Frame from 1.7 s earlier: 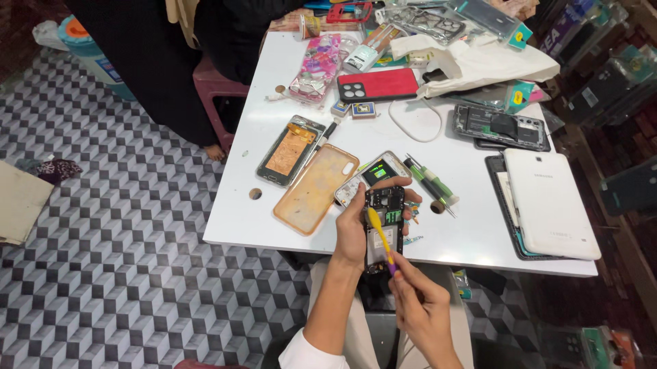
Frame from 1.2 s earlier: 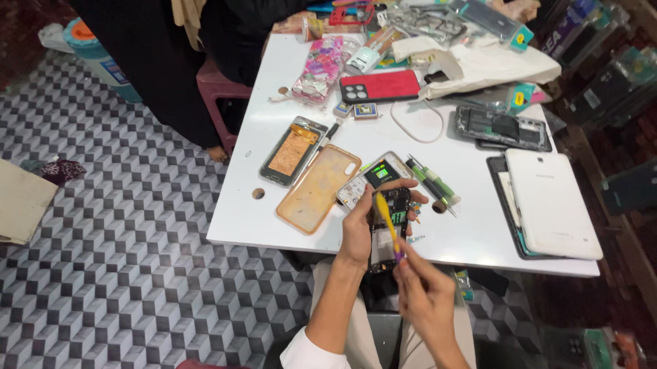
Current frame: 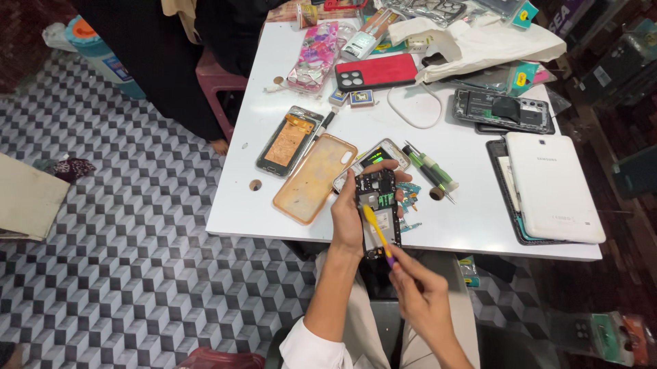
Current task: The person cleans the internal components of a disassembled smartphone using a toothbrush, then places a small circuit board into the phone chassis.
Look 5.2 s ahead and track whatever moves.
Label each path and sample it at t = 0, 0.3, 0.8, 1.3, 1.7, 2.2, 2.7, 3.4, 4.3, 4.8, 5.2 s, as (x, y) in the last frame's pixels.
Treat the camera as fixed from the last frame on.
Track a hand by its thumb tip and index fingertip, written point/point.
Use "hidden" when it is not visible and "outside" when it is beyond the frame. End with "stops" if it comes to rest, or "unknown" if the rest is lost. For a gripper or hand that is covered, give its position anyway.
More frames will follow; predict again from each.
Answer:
yellow and purple toothbrush: (382, 239) (381, 225) (380, 245) (391, 238) (395, 237) (382, 243) (384, 238) (387, 204) (402, 224) (413, 217) (416, 233)
right hand: (393, 265)/(387, 245) (396, 259)/(390, 237) (396, 270)/(390, 247) (411, 274)/(403, 250) (407, 274)/(403, 250) (398, 277)/(393, 253) (403, 266)/(394, 241) (409, 238)/(400, 215) (423, 258)/(417, 235) (427, 256)/(421, 230) (436, 269)/(430, 243)

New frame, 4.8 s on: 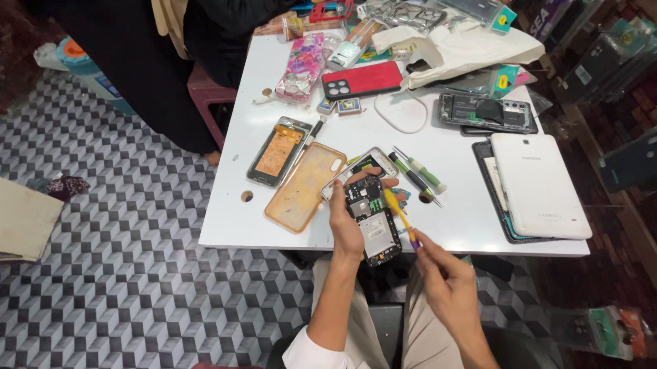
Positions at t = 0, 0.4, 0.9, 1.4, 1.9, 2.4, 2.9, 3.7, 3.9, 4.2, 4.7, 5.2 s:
black disassembled smartphone chassis: (372, 220) (379, 215) (387, 218) (388, 218) (389, 219) (392, 215) (395, 221) (387, 215) (386, 218) (379, 221) stops
yellow and purple toothbrush: (404, 221) (407, 238) (417, 226) (417, 234) (416, 230) (420, 227) (445, 204) (433, 188) (408, 201) (394, 211) (391, 207) (392, 215)
left hand: (333, 181)/(376, 171) (342, 175)/(385, 166) (355, 173)/(398, 166) (352, 171)/(396, 167) (351, 170)/(393, 168) (348, 169)/(394, 165) (392, 183)/(407, 173) (351, 171)/(398, 168) (351, 176)/(392, 172) (343, 174)/(389, 173) (342, 177)/(394, 169) (346, 174)/(403, 171)
right hand: (419, 259)/(412, 235) (427, 273)/(421, 247) (431, 259)/(425, 236) (427, 267)/(421, 246) (428, 259)/(421, 240) (433, 256)/(425, 237) (453, 235)/(450, 215) (448, 222)/(446, 200) (426, 243)/(420, 214) (412, 243)/(405, 219) (408, 242)/(401, 220) (415, 246)/(405, 225)

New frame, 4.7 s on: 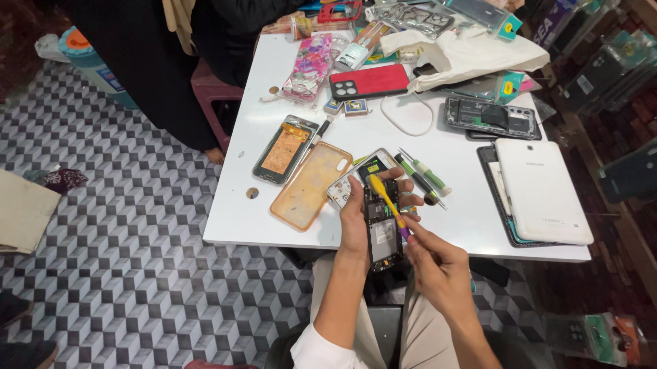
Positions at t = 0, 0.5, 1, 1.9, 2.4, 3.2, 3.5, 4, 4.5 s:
yellow and purple toothbrush: (393, 209) (394, 218) (398, 216) (391, 241) (390, 242) (406, 242) (392, 239) (394, 236) (400, 229)
left hand: (346, 179)/(397, 172) (350, 176)/(406, 174) (349, 176)/(403, 174) (350, 174)/(395, 185) (344, 175)/(386, 187) (347, 176)/(386, 192) stops
right hand: (410, 244)/(402, 222) (416, 248)/(406, 228) (421, 249)/(413, 230) (417, 263)/(403, 249) (422, 270)/(410, 251) (430, 267)/(419, 249) (421, 266)/(411, 248) (425, 263)/(414, 246) (425, 261)/(416, 243)

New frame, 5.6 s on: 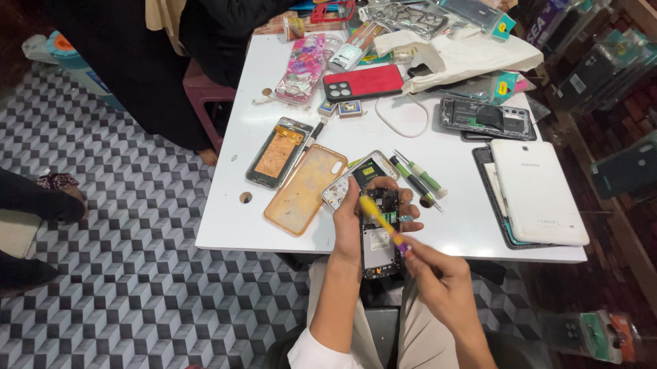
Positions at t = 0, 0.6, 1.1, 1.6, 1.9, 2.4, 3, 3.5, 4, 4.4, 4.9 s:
black disassembled smartphone chassis: (381, 233) (381, 232) (387, 231) (385, 227) (388, 224) (387, 225) (389, 222) (386, 225) (384, 225) (390, 228) (390, 227)
yellow and purple toothbrush: (387, 227) (394, 221) (405, 210) (431, 211) (456, 181) (404, 207) (386, 227) (380, 239) (384, 240) (388, 227) (379, 236)
left hand: (347, 176)/(392, 185) (340, 181)/(396, 167) (359, 180)/(406, 182) (350, 170)/(402, 170) (355, 173)/(397, 178) (343, 175)/(401, 176) (353, 176)/(400, 181) (349, 177)/(395, 183) (349, 177)/(392, 181) (360, 181)/(401, 189) (354, 176)/(403, 187)
right hand: (410, 255)/(400, 236) (415, 255)/(410, 233) (425, 248)/(420, 222) (447, 240)/(435, 227) (450, 216)/(445, 223) (425, 248)/(423, 226) (405, 264)/(403, 242) (402, 272)/(400, 250) (406, 276)/(402, 251) (407, 267)/(406, 244) (400, 275)/(398, 250)

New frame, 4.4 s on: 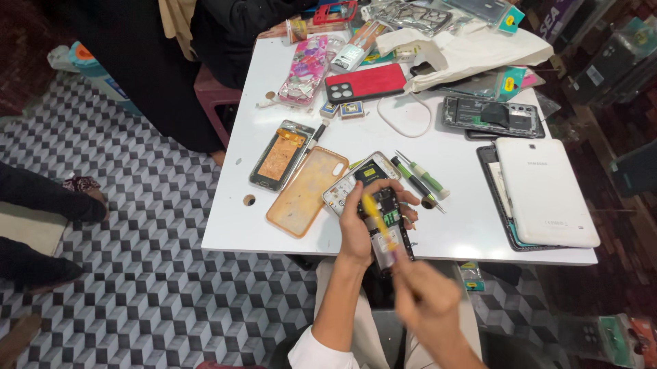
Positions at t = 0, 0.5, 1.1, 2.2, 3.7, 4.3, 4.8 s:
black disassembled smartphone chassis: (386, 230) (386, 229) (379, 230) (383, 230) (388, 240) (392, 242) (392, 242)
yellow and purple toothbrush: (383, 230) (374, 238) (400, 231) (393, 233) (425, 230) (442, 179) (417, 182)
left hand: (355, 183)/(397, 190) (349, 178)/(398, 188) (343, 180)/(384, 188) (343, 180)/(400, 181) (360, 187)/(420, 198) (366, 183)/(420, 186) (371, 179)/(416, 182)
right hand: (403, 269)/(400, 247) (396, 277)/(393, 252) (412, 275)/(410, 253) (409, 269)/(409, 246) (441, 266)/(445, 243) (413, 223)/(422, 198) (407, 225)/(407, 204)

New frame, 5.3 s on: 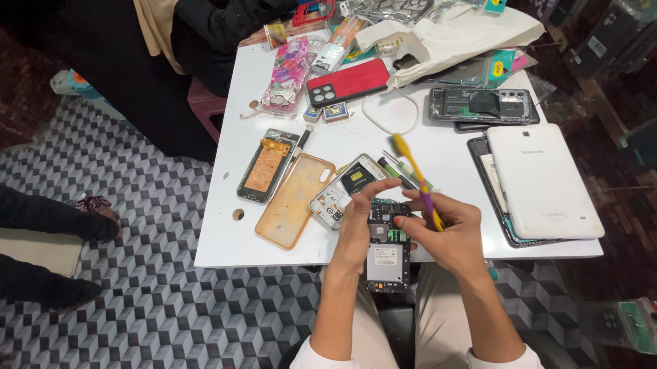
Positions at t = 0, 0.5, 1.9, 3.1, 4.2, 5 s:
black disassembled smartphone chassis: (388, 248) (388, 251) (381, 228) (361, 233) (351, 223) (350, 222)
yellow and purple toothbrush: (418, 174) (416, 182) (427, 190) (406, 250) (358, 267) (363, 251)
left hand: (356, 191)/(398, 183) (394, 212)/(402, 192) (348, 184)/(397, 178) (322, 194)/(344, 185) (312, 189)/(342, 161) (309, 187)/(341, 159)
right hand: (401, 221)/(406, 196) (405, 226)/(405, 206) (441, 223)/(435, 199) (426, 283)/(425, 257) (381, 300)/(368, 273) (384, 283)/(378, 259)

